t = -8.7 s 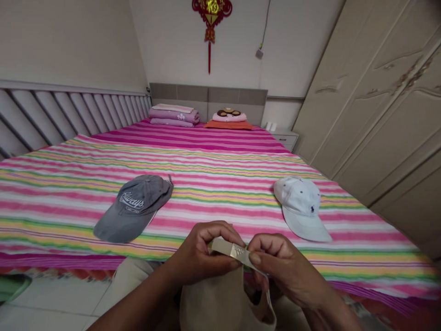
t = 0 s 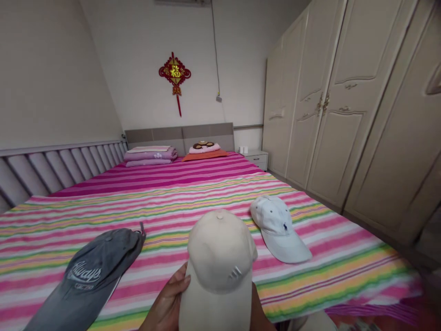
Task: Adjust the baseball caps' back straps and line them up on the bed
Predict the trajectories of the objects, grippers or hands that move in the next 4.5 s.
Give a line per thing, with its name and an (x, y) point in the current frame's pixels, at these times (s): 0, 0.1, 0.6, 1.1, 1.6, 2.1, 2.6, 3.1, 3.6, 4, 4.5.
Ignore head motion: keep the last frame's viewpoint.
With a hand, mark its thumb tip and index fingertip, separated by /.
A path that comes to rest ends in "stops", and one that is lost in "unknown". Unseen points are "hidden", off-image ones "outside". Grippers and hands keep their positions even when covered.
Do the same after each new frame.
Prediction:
beige baseball cap: (219, 268) (220, 260) (232, 221) (235, 225) (238, 232) (240, 236) stops
left hand: (195, 282)/(199, 258) (200, 266)/(202, 248) (221, 231)/(218, 222) (226, 233)/(222, 226) (228, 240)/(226, 236) (228, 244)/(225, 241) (222, 253)/(220, 246) (170, 308)/(174, 310) outside outside (48, 311)/(48, 316)

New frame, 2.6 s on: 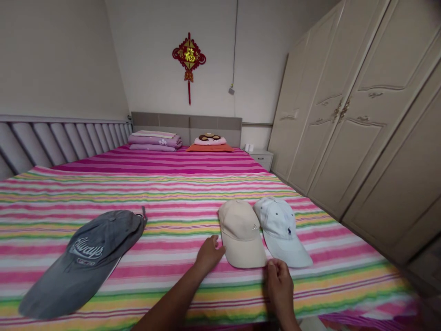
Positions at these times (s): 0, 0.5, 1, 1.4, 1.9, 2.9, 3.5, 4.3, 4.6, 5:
gray "Always" baseball cap: (90, 254) (90, 254) (90, 254) (90, 254) (94, 250) (181, 290) (186, 314) outside outside outside
left hand: (223, 247)/(220, 240) (168, 293)/(172, 295) (67, 315)/(67, 321) (57, 316)/(54, 321) (51, 282)/(51, 286) (133, 325)/(153, 311) (132, 289)/(150, 285) (152, 301)/(166, 281) (158, 297)/(174, 286) (166, 297)/(174, 293)

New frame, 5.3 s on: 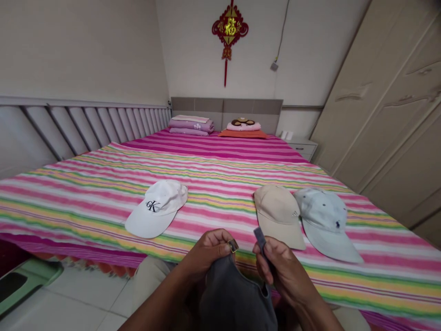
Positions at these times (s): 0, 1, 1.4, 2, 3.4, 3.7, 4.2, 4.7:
gray "Always" baseball cap: (236, 294) (236, 298) (236, 302) (235, 304) (239, 292) (241, 298) (238, 297) (235, 295)
left hand: (232, 246)/(233, 246) (230, 247)/(230, 242) (232, 251)/(232, 246) (234, 250)/(229, 246) (230, 247)/(229, 245) (239, 258)/(243, 256) (238, 255)/(239, 256) (237, 251)/(231, 254)
right hand: (260, 242)/(252, 250) (241, 245)/(241, 258) (241, 251)/(243, 260) (235, 254)/(236, 250) (240, 246)/(242, 251) (241, 242)/(243, 248) (242, 237)/(243, 243) (241, 242)/(242, 242)

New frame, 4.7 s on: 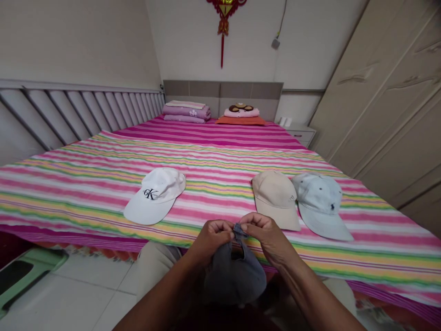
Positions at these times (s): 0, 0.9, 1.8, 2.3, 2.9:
right hand: (240, 225)/(241, 225) (239, 224)/(239, 222) (237, 233)/(233, 226) (228, 238)/(222, 242) (238, 230)/(243, 244)

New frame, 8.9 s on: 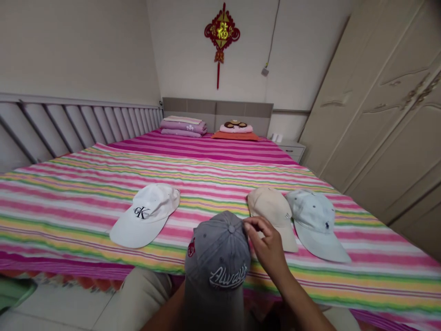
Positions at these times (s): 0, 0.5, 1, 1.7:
gray "Always" baseball cap: (219, 267) (224, 259) (232, 253) (230, 225)
right hand: (245, 225)/(242, 224) (252, 219)/(234, 228) (252, 213)/(243, 219) (241, 185)/(238, 190)

